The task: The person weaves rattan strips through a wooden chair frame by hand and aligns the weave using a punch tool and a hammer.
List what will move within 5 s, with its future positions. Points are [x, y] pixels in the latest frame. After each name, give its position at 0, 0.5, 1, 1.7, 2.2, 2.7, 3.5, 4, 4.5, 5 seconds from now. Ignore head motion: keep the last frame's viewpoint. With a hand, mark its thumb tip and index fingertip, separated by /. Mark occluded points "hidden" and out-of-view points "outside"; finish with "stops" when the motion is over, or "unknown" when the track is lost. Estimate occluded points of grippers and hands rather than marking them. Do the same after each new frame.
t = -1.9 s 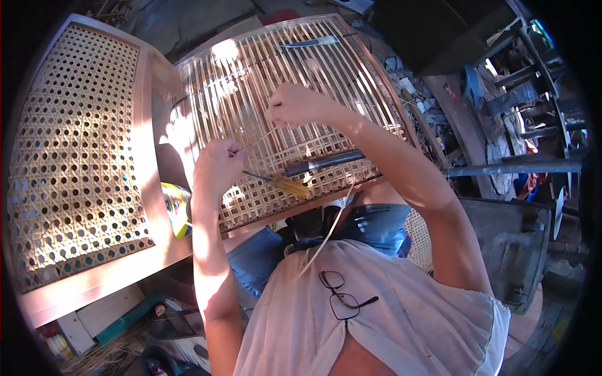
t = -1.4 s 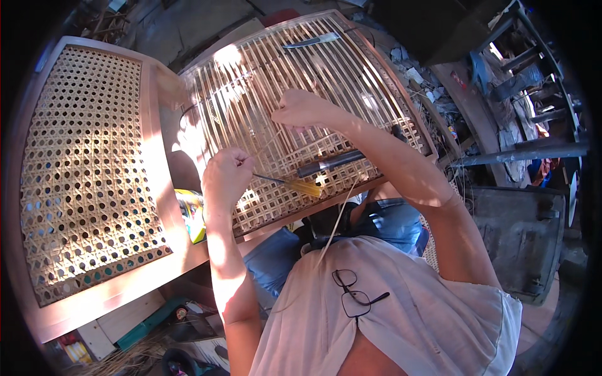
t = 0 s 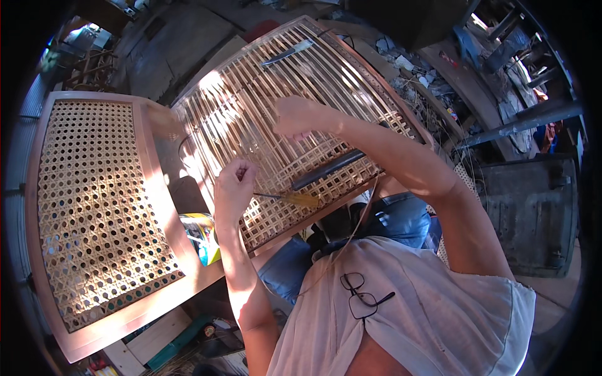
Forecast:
long thin rattan strip: [266, 150] [270, 148] [275, 145] [279, 147] [283, 140] [284, 135] [291, 133] [320, 117] [318, 124] [303, 136]
left hand: [253, 169]/[252, 167] [256, 166]/[255, 166] [257, 165]/[254, 164] [255, 166]/[254, 164] [260, 160]/[259, 160] [262, 161]/[260, 161] [265, 157]/[263, 156] [231, 182]/[228, 184] [206, 219]/[208, 212] [172, 277]/[173, 271]
right hand: [285, 129]/[295, 135] [288, 123]/[301, 129] [300, 116]/[308, 122] [301, 112]/[310, 119] [304, 108]/[317, 112] [303, 105]/[315, 110] [311, 104]/[316, 105] [401, 79]/[398, 78] [406, 61]/[394, 51] [380, 82]/[381, 78]

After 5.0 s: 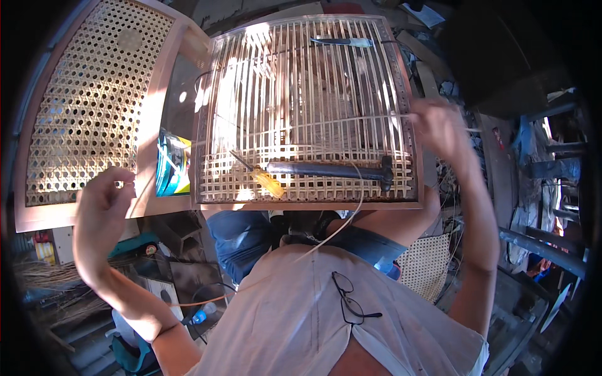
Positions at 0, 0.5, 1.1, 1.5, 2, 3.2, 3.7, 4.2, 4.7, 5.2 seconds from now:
long thin rattan strip: [301, 126] [273, 129] [332, 123] [330, 122] [349, 124] [363, 122] [355, 125] [377, 122] [380, 139] [383, 142]
left hand: [125, 193]/[128, 188] [34, 246]/[36, 194] [215, 149]/[216, 138] [292, 150]/[297, 137] [278, 136]/[272, 140] [272, 141]/[269, 150] [248, 144]/[265, 135] [318, 158]/[309, 127] [318, 162]/[304, 139] [305, 139]/[325, 137]
right hand: [416, 117]/[419, 114] [430, 121]/[430, 108] [487, 130]/[487, 129] [374, 124]/[377, 116] [455, 129]/[458, 128] [469, 126]/[472, 132] [483, 124]/[488, 123] [433, 124]/[423, 118] [454, 135]/[451, 130] [452, 137]/[452, 131]

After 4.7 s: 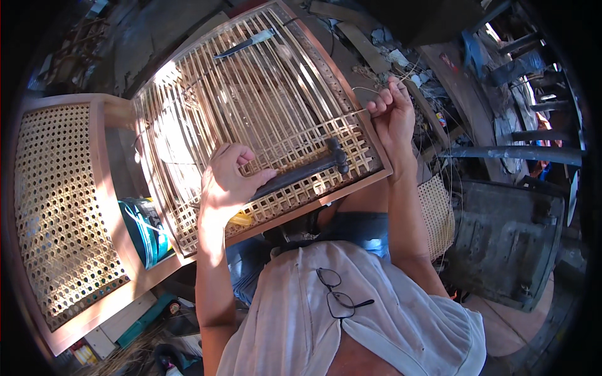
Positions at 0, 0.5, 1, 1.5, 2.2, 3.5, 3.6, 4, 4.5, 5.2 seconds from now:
long thin rattan strip: [320, 125] [325, 125] [330, 125] [328, 128] [310, 136] [314, 133] [316, 131] [323, 131] [329, 125] [390, 89]
left hand: [271, 175]/[248, 160] [247, 160]/[266, 148] [239, 160]/[261, 150] [233, 147]/[256, 141] [214, 171]/[234, 166] [224, 160]/[243, 162] [225, 160]/[243, 162] [244, 158]/[261, 155] [255, 147]/[266, 146] [364, 103]/[353, 118]
right hand: [397, 84]/[392, 81] [396, 87]/[394, 81] [394, 88]/[395, 83] [399, 89]/[400, 83] [399, 88]/[400, 82] [397, 88]/[399, 81] [399, 87]/[401, 80] [400, 89]/[402, 84] [397, 87]/[397, 83] [410, 77]/[409, 80]

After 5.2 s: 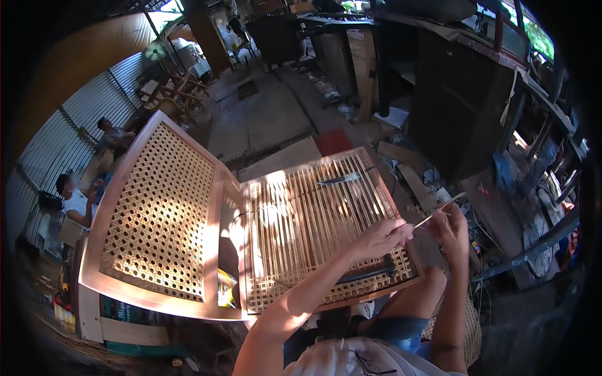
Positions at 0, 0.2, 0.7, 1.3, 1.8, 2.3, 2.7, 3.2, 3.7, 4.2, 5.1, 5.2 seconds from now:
long thin rattan strip: [426, 219] [452, 186] [342, 287] [308, 310] [317, 298] [329, 280] [329, 261] [336, 239] [343, 237] [336, 241] [344, 238] [344, 238]
left hand: [410, 228]/[402, 238] [429, 188]/[427, 203] [192, 316]/[257, 311] [252, 357]/[257, 356] [290, 324]/[298, 317] [306, 296]/[314, 290] [310, 277]/[312, 263] [323, 250]/[319, 243] [327, 244]/[323, 248] [324, 246]/[317, 253] [329, 247]/[323, 251] [328, 246]/[322, 252]
right hand: [438, 210]/[438, 212] [483, 230]/[479, 217] [478, 213]/[472, 201] [373, 252]/[374, 248] [339, 280]/[348, 274] [353, 264]/[360, 259] [350, 251]/[353, 248] [354, 231]/[353, 227] [362, 214]/[363, 213] [352, 226]/[356, 228] [351, 220]/[358, 227] [352, 220]/[360, 227]

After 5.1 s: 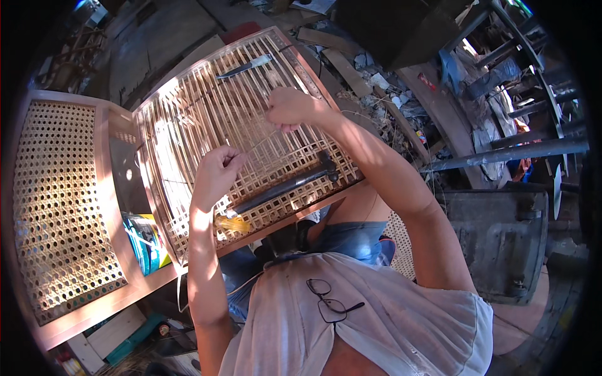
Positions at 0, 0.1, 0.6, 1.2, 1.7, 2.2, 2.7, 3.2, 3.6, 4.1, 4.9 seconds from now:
long thin rattan strip: [262, 141] [261, 141] [265, 137] [270, 134] [273, 133] [274, 133] [273, 132] [283, 128] [281, 125] [283, 122] [278, 121]
left hand: [244, 157]/[239, 164] [242, 157]/[238, 165] [247, 154]/[243, 158] [250, 147]/[248, 149] [253, 144]/[251, 149] [251, 147]/[249, 154] [249, 150]/[247, 154] [258, 146]/[253, 149] [258, 144]/[255, 148] [260, 143]/[255, 144] [252, 143]/[255, 141]
right hand: [266, 117]/[277, 123] [268, 116]/[280, 123] [271, 113]/[285, 120] [281, 109]/[291, 113] [280, 107]/[291, 115] [287, 103]/[300, 111] [291, 99]/[307, 106] [298, 93]/[310, 97] [300, 94]/[314, 101] [311, 94]/[314, 89] [299, 88]/[298, 67]

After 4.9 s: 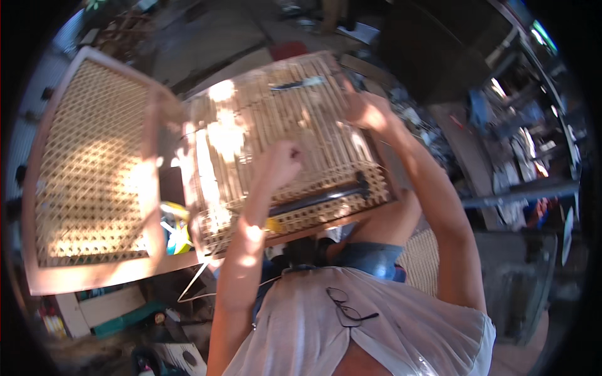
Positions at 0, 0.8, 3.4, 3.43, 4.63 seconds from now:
long thin rattan strip: [327, 141] [323, 162] [386, 137] [379, 138] [371, 143]
left hand: [301, 156]/[303, 155] [269, 210]/[267, 206] [357, 159]/[359, 150] [355, 165]/[357, 157] [321, 174]/[315, 177]
right hand: [351, 115]/[351, 95] [440, 113]/[439, 108] [418, 128]/[418, 124] [409, 132]/[409, 129] [421, 132]/[432, 134]

